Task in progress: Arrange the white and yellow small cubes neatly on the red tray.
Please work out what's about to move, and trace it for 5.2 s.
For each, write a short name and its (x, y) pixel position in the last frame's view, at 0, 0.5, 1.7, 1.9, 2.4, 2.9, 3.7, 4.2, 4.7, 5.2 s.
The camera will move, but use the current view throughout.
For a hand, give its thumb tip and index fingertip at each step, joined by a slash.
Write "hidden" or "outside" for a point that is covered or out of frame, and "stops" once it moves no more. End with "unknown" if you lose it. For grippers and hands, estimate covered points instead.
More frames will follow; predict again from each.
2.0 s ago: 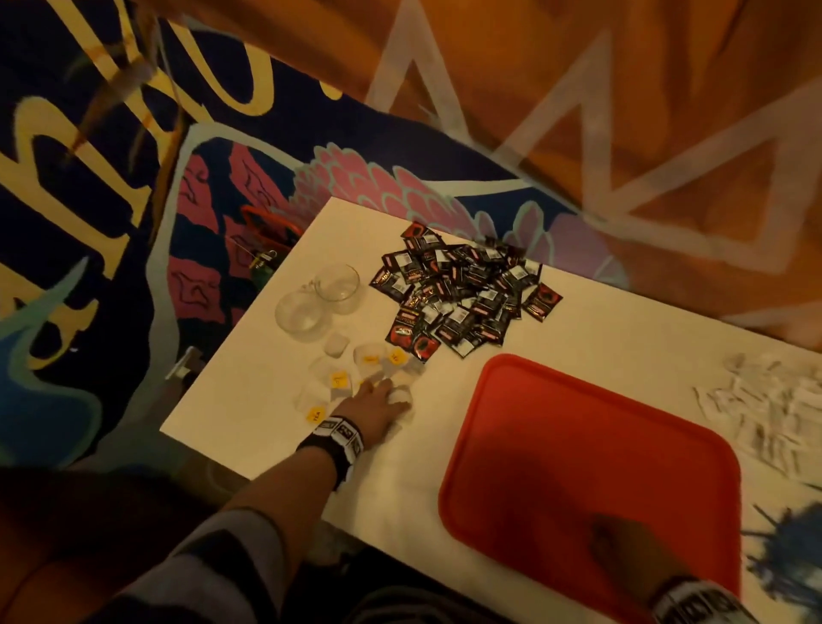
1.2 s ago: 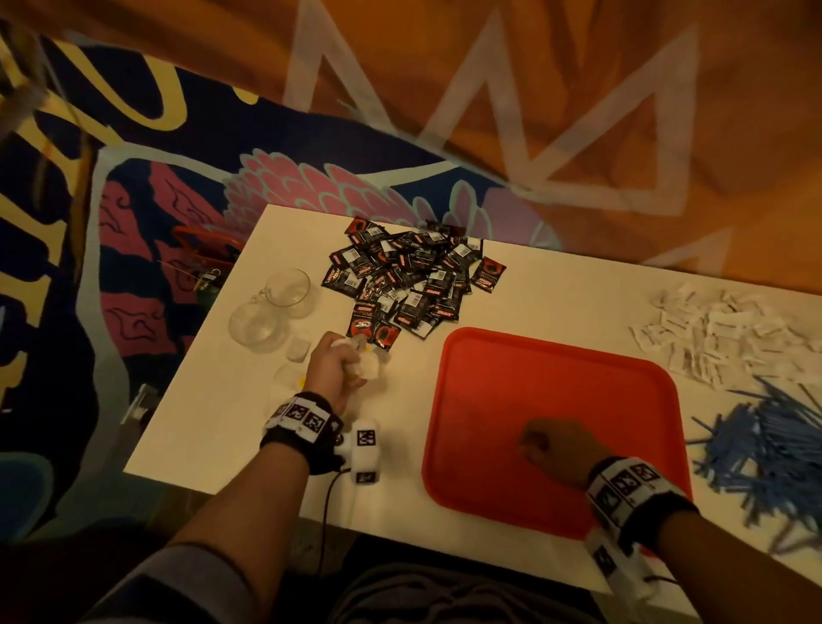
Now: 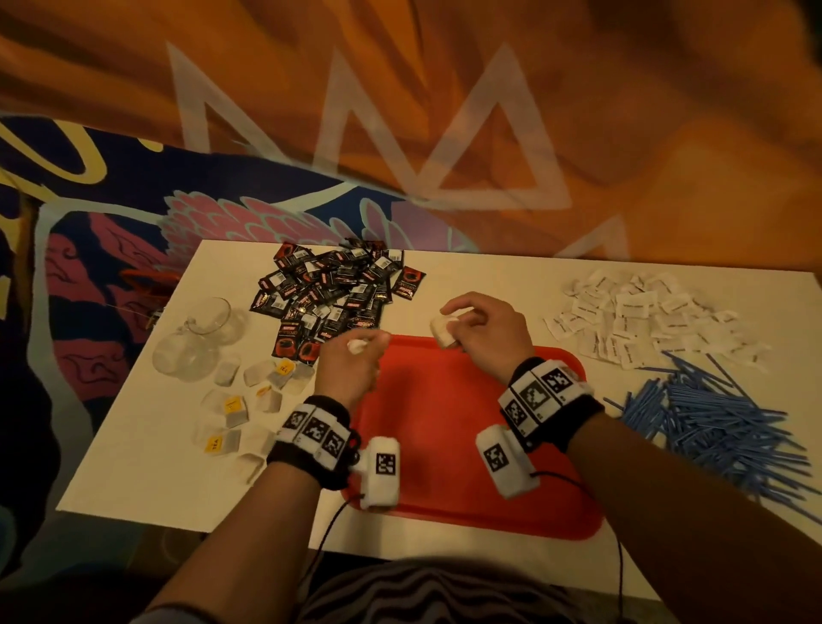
white tea bag with yellow tag: (443, 329) (403, 321) (389, 343) stops
white tea bag with yellow tag: hidden hidden hidden hidden hidden (367, 344) (388, 334) (394, 322) (401, 316) (392, 315)
left hand: (383, 337)/(386, 337) (396, 313)/(396, 314) (311, 343)/(314, 345) (309, 343)/(311, 343) (336, 316)/(342, 331) (386, 314)/(392, 320) (374, 301)/(388, 335) (382, 325)/(387, 320) (396, 307)/(393, 307) (386, 305)/(384, 302)
right hand: (451, 327)/(440, 316) (427, 316)/(417, 305) (392, 343)/(397, 347) (392, 346)/(397, 347) (368, 336)/(367, 328) (367, 349)/(365, 336) (401, 341)/(397, 332) (400, 320)/(403, 317) (399, 313)/(403, 282) (387, 321)/(391, 318)

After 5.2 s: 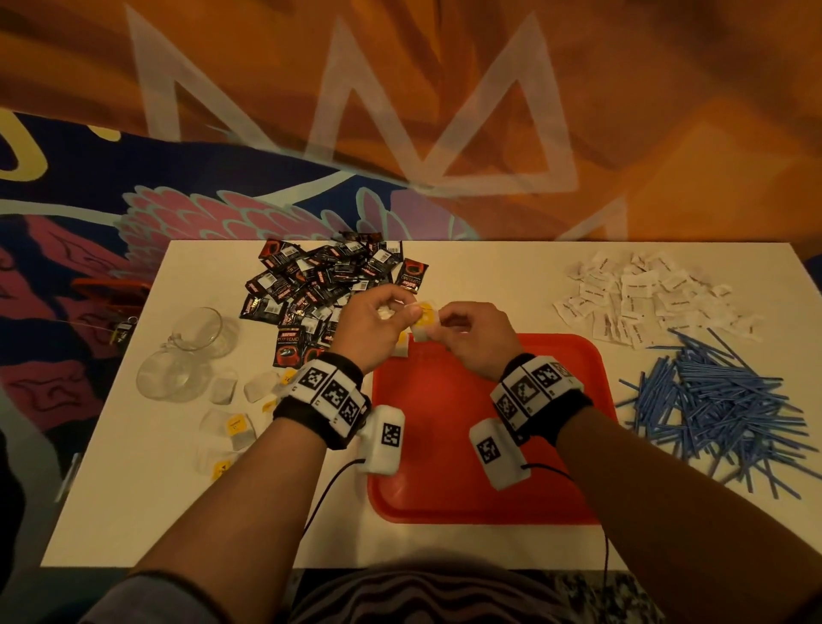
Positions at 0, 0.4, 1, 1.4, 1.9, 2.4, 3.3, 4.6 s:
white tea bag with yellow tag: (424, 320) (429, 341) (419, 345) stops
white tea bag with yellow tag: hidden hidden hidden hidden (389, 353) (427, 332) (396, 344) (397, 357)
left hand: (417, 309)/(417, 307) (380, 335)/(382, 337) (339, 364)/(346, 364) (349, 340)/(356, 362) (366, 299)/(409, 330) (389, 310)/(404, 337) (388, 323)/(390, 323) (321, 358)/(329, 367)
right hand: (421, 328)/(426, 324) (430, 345)/(432, 345) (418, 343)/(423, 348) (428, 346)/(431, 340) (389, 350)/(387, 341) (426, 315)/(433, 315) (401, 358)/(402, 353) (404, 373)/(406, 372)

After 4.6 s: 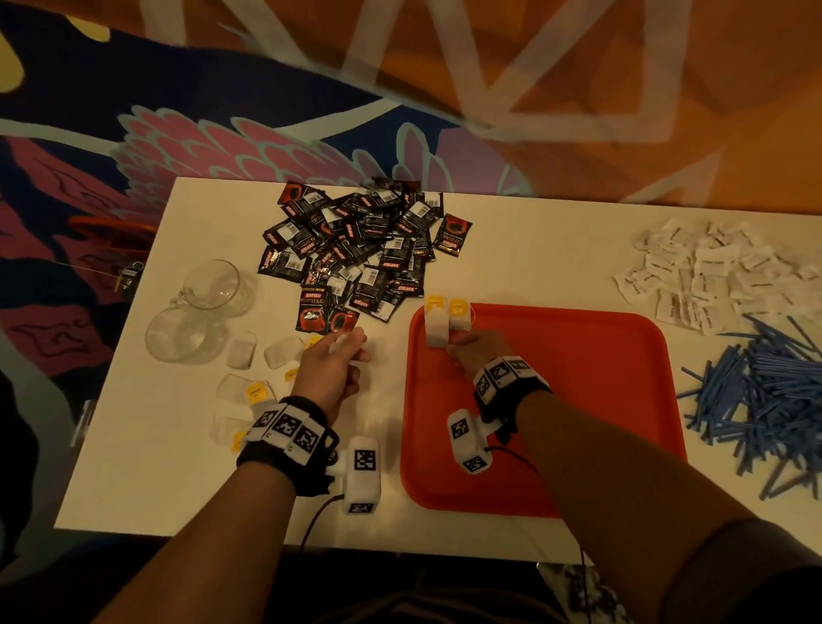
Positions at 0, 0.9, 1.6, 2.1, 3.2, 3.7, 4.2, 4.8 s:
white tea bag with yellow tag: hidden (483, 303) (470, 295) (471, 341) hidden (460, 332) stops
white tea bag with yellow tag: hidden hidden hidden hidden (392, 356) (456, 318) (466, 305) (461, 311)
left hand: (355, 328)/(363, 338) (436, 268)/(451, 285) (457, 276)/(460, 272) (403, 328)/(406, 335) (362, 290)/(414, 319) (429, 285)/(453, 305) (465, 313)/(459, 308) (450, 292)/(453, 297)
right hand: (443, 347)/(446, 346) (491, 286)/(499, 286) (473, 313)/(480, 305) (482, 352)/(481, 349) (454, 329)/(447, 325) (467, 316)/(470, 322) (480, 311)/(472, 312) (463, 314)/(468, 318)

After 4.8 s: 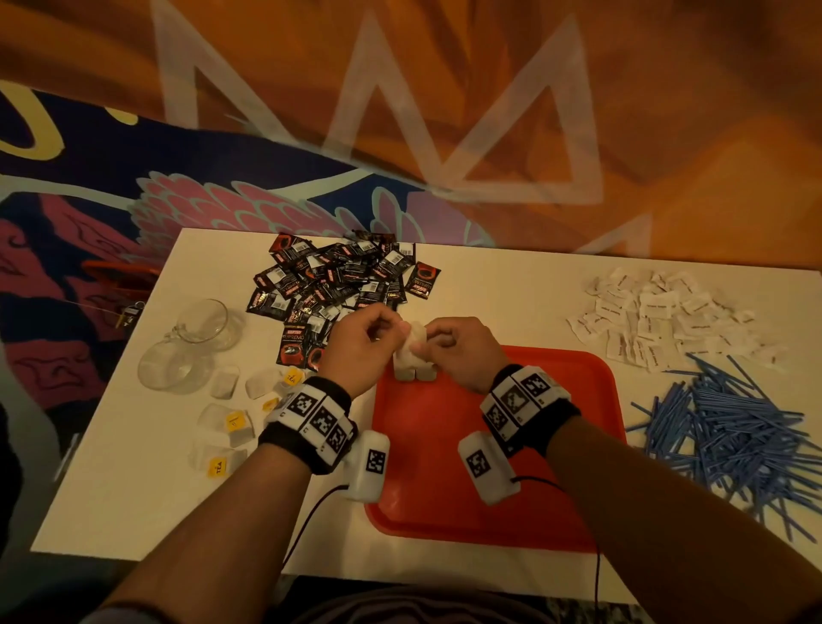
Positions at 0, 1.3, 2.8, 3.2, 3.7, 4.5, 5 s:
white tea bag with yellow tag: (414, 345) (403, 380) stops
white tea bag with yellow tag: hidden hidden hidden hidden (333, 357) (403, 331) (401, 333)
left hand: (402, 328)/(403, 332) (378, 380)/(379, 376) (316, 412)/(320, 402) (325, 401)/(320, 376) (343, 356)/(363, 331) (396, 339)/(385, 328) (388, 310)/(393, 313)
right hand: (413, 347)/(416, 350) (430, 376)/(437, 377) (402, 418)/(402, 421) (386, 403)/(380, 406) (344, 349)/(346, 346) (422, 329)/(412, 317) (403, 315)/(405, 291)

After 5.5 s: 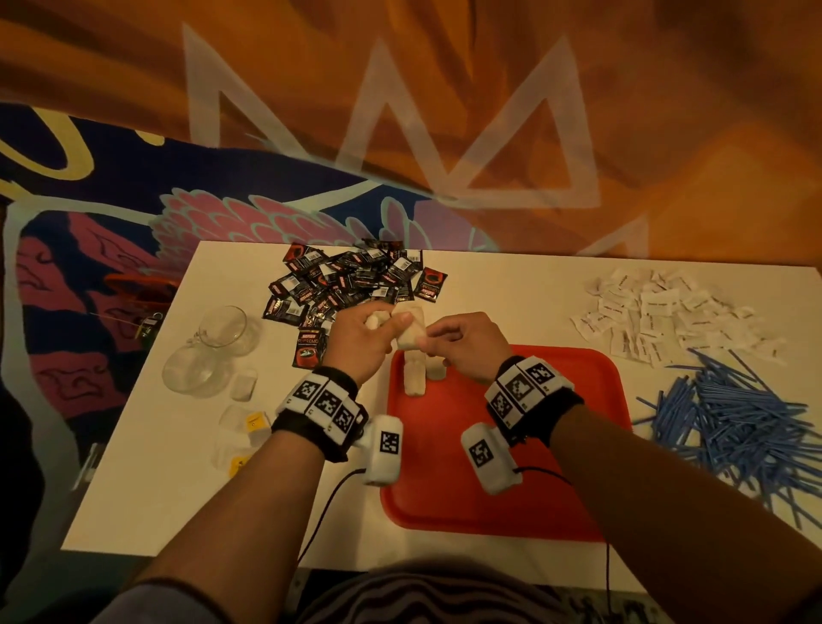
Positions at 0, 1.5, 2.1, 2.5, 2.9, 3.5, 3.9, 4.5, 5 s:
white tea bag with yellow tag: (410, 327) (437, 379) stops
white tea bag with yellow tag: hidden (380, 385) (419, 337) (423, 328) (430, 323) (429, 324) (418, 332) (416, 394) (413, 394)
left hand: (404, 313)/(402, 318) (376, 355)/(393, 376) (397, 324)/(416, 339) (413, 328)/(418, 323) (419, 316)/(419, 319) (415, 311)/(415, 311) (409, 314)/(410, 313) (346, 375)/(348, 383) (343, 380)/(346, 385)
right hand: (414, 339)/(417, 337) (419, 370)/(416, 362) (427, 345)/(425, 339) (435, 340)/(428, 333) (422, 330)/(427, 319) (435, 357)/(427, 330) (418, 342)/(418, 342) (418, 401)/(424, 398) (414, 399)/(423, 399)

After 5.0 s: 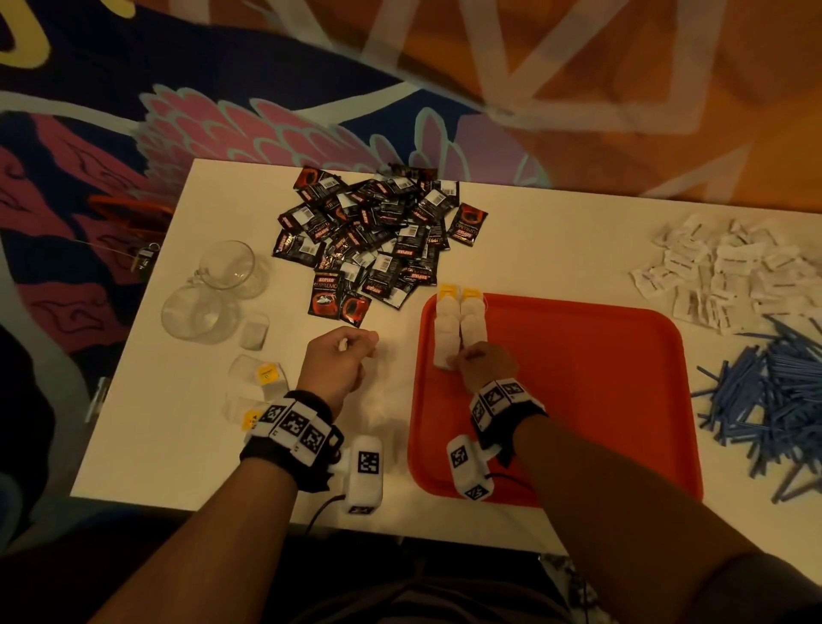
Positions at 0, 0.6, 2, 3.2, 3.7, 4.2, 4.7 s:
white tea bag with yellow tag: (446, 351) (463, 365) stops
white tea bag with yellow tag: (344, 344) (423, 323) (444, 335) (462, 334) (505, 338) (477, 241) (471, 251)
left hand: (370, 336)/(374, 342) (415, 276)/(442, 305) (441, 290)/(440, 319) (462, 321)/(469, 324) (509, 335)/(514, 334) (469, 228)/(476, 221) (465, 264)/(465, 240)
right hand: (446, 356)/(455, 357) (426, 314)/(436, 315) (491, 228)/(484, 210) (555, 198)/(569, 171) (548, 248)/(559, 244) (506, 335)/(515, 328) (496, 289)/(502, 284)

